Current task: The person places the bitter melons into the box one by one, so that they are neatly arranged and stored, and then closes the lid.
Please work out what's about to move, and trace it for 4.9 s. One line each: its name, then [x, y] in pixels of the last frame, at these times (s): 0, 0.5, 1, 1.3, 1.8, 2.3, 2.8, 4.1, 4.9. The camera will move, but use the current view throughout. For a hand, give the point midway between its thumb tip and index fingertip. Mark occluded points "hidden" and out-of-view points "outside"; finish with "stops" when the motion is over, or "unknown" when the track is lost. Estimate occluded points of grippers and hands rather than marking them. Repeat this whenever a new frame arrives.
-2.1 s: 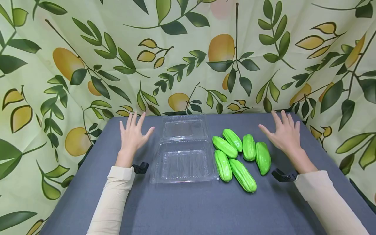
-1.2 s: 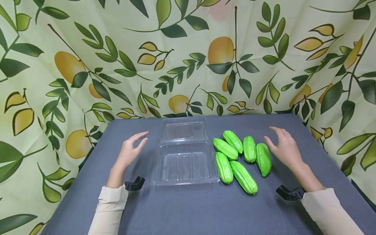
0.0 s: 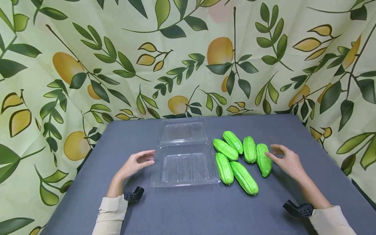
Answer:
green bitter melon: [264, 160] [264, 160] [263, 160] [263, 160] [264, 159] [265, 153] [262, 151] [239, 156] [228, 156]
right hand: [272, 150] [270, 154] [270, 156] [269, 156] [271, 155] [273, 150] [270, 149] [247, 153] [235, 152]

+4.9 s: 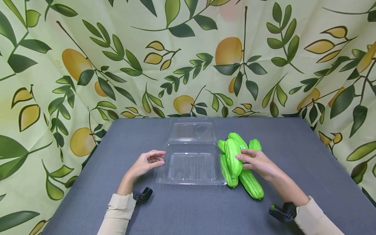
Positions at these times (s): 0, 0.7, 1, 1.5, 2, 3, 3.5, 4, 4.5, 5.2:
green bitter melon: [233, 158] [225, 156] [219, 155] [208, 157] [198, 158] [184, 160] [178, 160] [175, 162] stops
right hand: [241, 154] [232, 153] [226, 152] [214, 154] [203, 155] [188, 157] [181, 158] [178, 160] [177, 164] [178, 165]

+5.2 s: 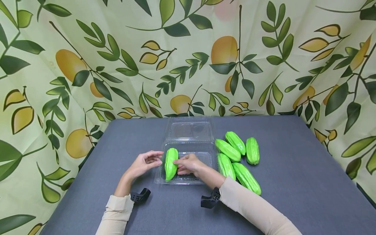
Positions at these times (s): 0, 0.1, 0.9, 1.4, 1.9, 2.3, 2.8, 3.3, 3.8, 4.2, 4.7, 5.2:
right hand: [176, 165] [177, 165] [182, 161] [188, 160] [196, 162] [207, 159] [220, 159] [235, 158] [244, 161] [252, 165] [250, 173] [247, 174]

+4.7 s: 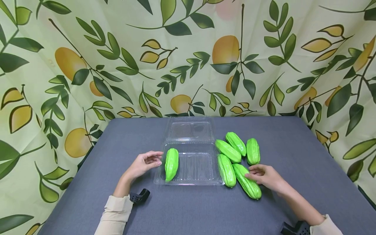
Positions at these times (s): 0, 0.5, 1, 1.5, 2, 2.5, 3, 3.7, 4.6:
long green bitter melon: [247, 181] [247, 182] [247, 181] [248, 180] [245, 174] [239, 170] [232, 168] [222, 165] [203, 163]
right hand: [250, 174] [248, 176] [248, 175] [250, 172] [248, 167] [244, 162] [236, 160] [227, 158] [207, 157]

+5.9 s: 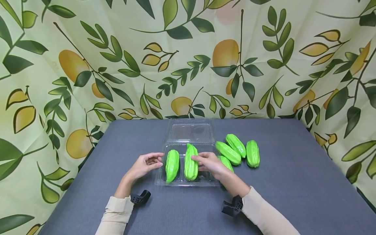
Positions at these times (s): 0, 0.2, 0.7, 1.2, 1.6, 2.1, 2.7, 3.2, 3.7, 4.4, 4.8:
long green bitter melon: [191, 163] [188, 162] [186, 162] [186, 164] stops
right hand: [195, 157] [192, 158] [189, 158] [190, 160] [188, 163] [187, 165] [190, 165] [195, 162] [201, 161] [211, 162] [217, 161]

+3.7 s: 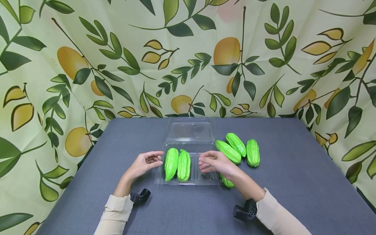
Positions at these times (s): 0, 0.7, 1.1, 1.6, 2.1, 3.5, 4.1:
right hand: [201, 160] [211, 161] [218, 160] [226, 158] [233, 158] [236, 173] [232, 172]

